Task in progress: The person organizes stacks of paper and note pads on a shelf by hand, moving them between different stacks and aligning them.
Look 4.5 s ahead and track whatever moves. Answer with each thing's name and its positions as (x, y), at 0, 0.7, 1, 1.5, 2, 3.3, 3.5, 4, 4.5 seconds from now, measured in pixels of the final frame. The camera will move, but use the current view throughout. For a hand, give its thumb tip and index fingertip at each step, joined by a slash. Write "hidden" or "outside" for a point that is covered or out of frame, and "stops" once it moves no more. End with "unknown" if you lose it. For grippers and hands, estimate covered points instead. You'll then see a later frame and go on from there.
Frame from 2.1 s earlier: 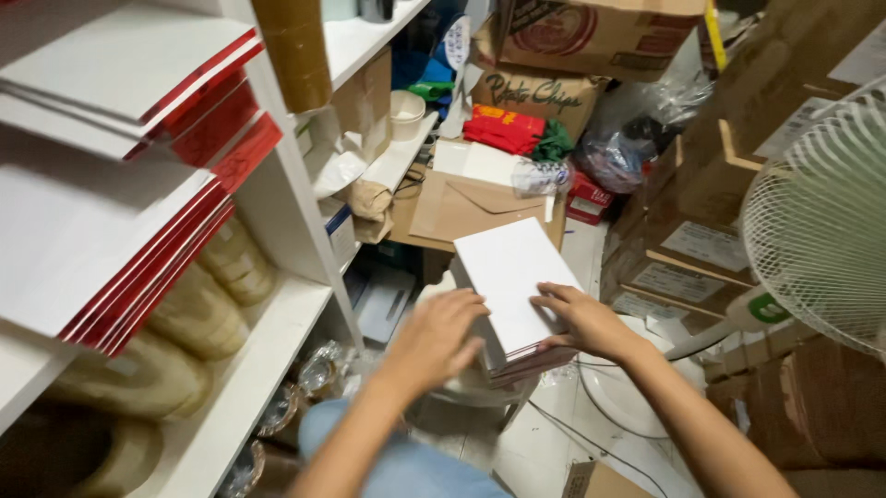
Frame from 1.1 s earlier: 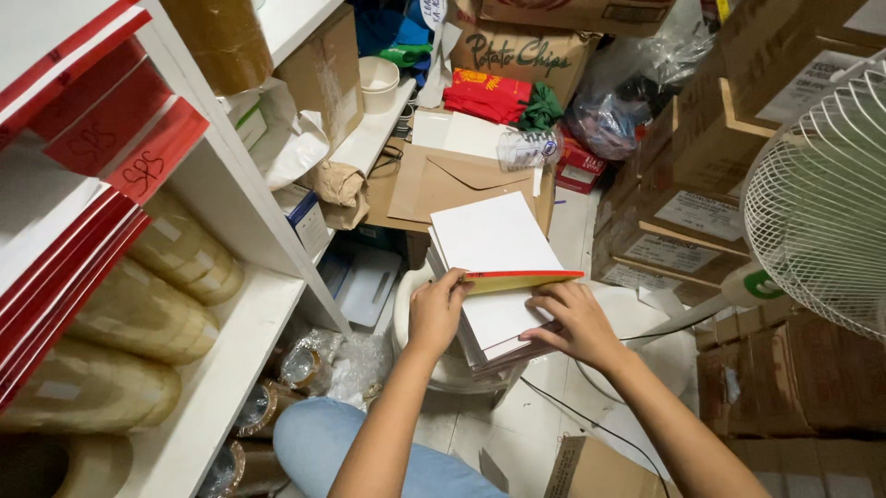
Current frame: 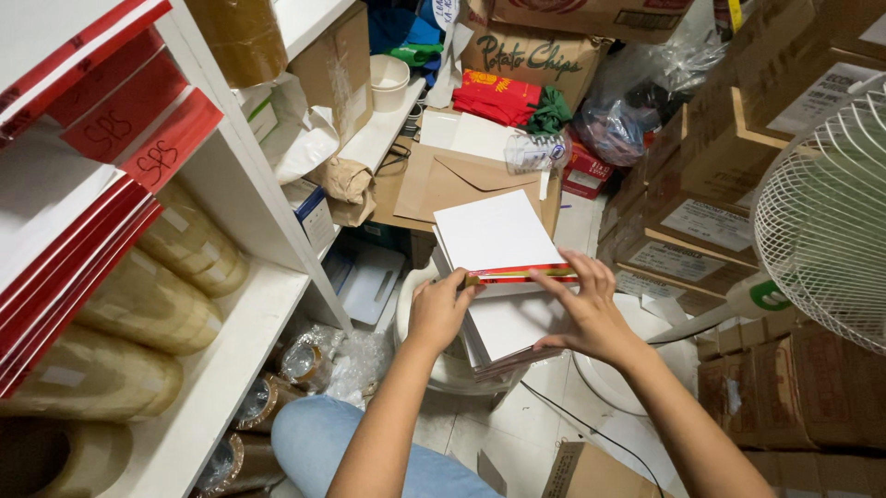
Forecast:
bunch of yellow note pads with white covers and red spines: (498, 246) (495, 243) (501, 243) (505, 243) (490, 239) outside outside outside (59, 230)
right hand: (535, 357)/(532, 279) (527, 302)/(542, 251) (525, 357)/(530, 303) (548, 303)/(535, 284) (533, 336)/(535, 313) outside outside outside (56, 305)/outside

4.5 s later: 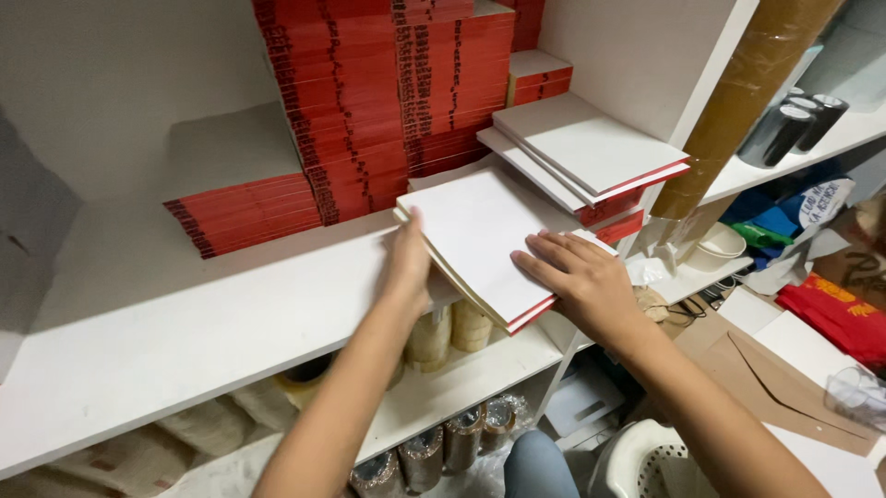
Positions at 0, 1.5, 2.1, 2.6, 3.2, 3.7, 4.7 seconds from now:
bunch of yellow note pads with white covers and red spines: (496, 242) (487, 210) (488, 220) stops
bunch of white note pads with cardboard backs and red spines: (824, 468) (824, 468) (824, 468) (824, 468) outside outside outside
left hand: (411, 210)/(415, 223) (426, 170)/(406, 184) (528, 362)/(503, 297) outside outside (789, 488)/(779, 482) (796, 489)/(768, 484)
right hand: (533, 288)/(516, 261) (488, 281)/(502, 226) (787, 441)/(809, 396) outside outside outside outside

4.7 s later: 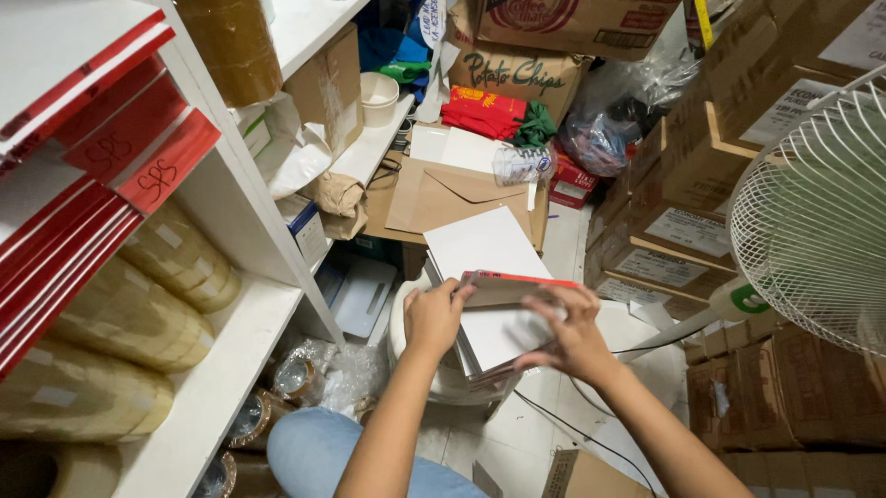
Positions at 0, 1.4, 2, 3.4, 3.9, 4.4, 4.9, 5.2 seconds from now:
bunch of white note pads with cardboard backs and red spines: (491, 257) (489, 250) (485, 250) (195, 415) hidden outside outside outside
left hand: (477, 291)/(465, 296) (482, 296)/(470, 293) (482, 293)/(470, 292) (202, 467)/(214, 449) unknown
right hand: (514, 365)/(523, 303) (527, 368)/(533, 278) (519, 344)/(532, 262) (257, 402)/(243, 348) unknown

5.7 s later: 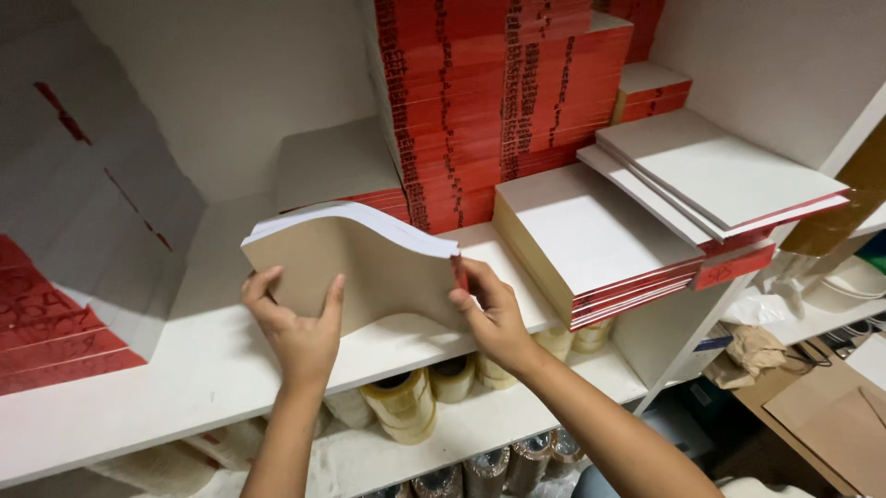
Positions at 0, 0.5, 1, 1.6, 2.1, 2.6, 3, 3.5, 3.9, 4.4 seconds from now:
bunch of white note pads with cardboard backs and red spines: (357, 270) (340, 266) (338, 264) (342, 263) (349, 267) (365, 264) (361, 275) (358, 276) (340, 339) (379, 368)
left hand: (342, 285)/(271, 272) (418, 329)/(343, 286) (408, 314)/(358, 283) (406, 314)/(361, 285) (398, 324)/(338, 282) (340, 293)/(319, 274) (344, 302)/(319, 283) (354, 315)/(333, 296) (323, 308)/(335, 295) (352, 321)/(373, 297)
right hand: (455, 296)/(453, 268) (397, 325)/(406, 294) (409, 320)/(408, 281) (410, 319)/(411, 278) (403, 338)/(424, 262) (428, 293)/(446, 244) (432, 304)/(433, 276) (433, 314)/(432, 290) (421, 359)/(400, 334) (474, 373)/(444, 361)

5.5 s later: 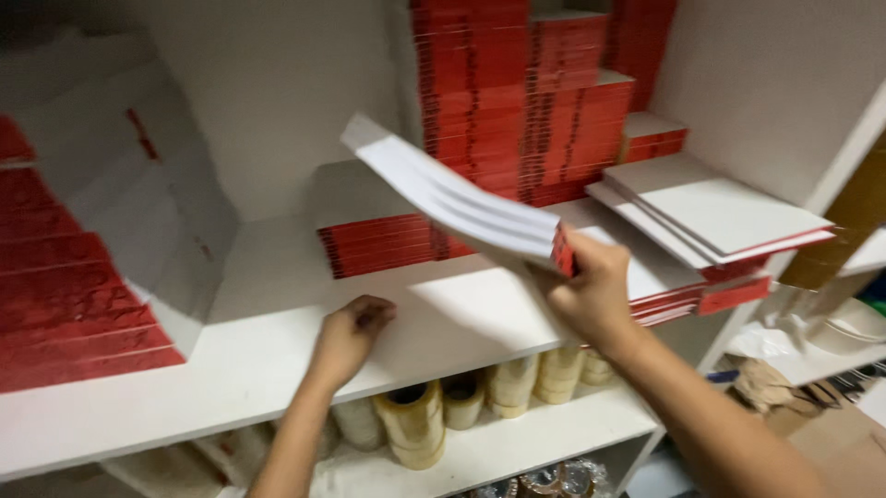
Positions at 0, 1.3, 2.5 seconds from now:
bunch of white note pads with cardboard backs and red spines: (457, 205) (358, 183) (358, 183)
left hand: (391, 321)/(394, 314) (391, 329)/(396, 331) (324, 224)/(305, 214)
right hand: (518, 266)/(557, 283) (356, 259)/(356, 188) (349, 226)/(347, 196)

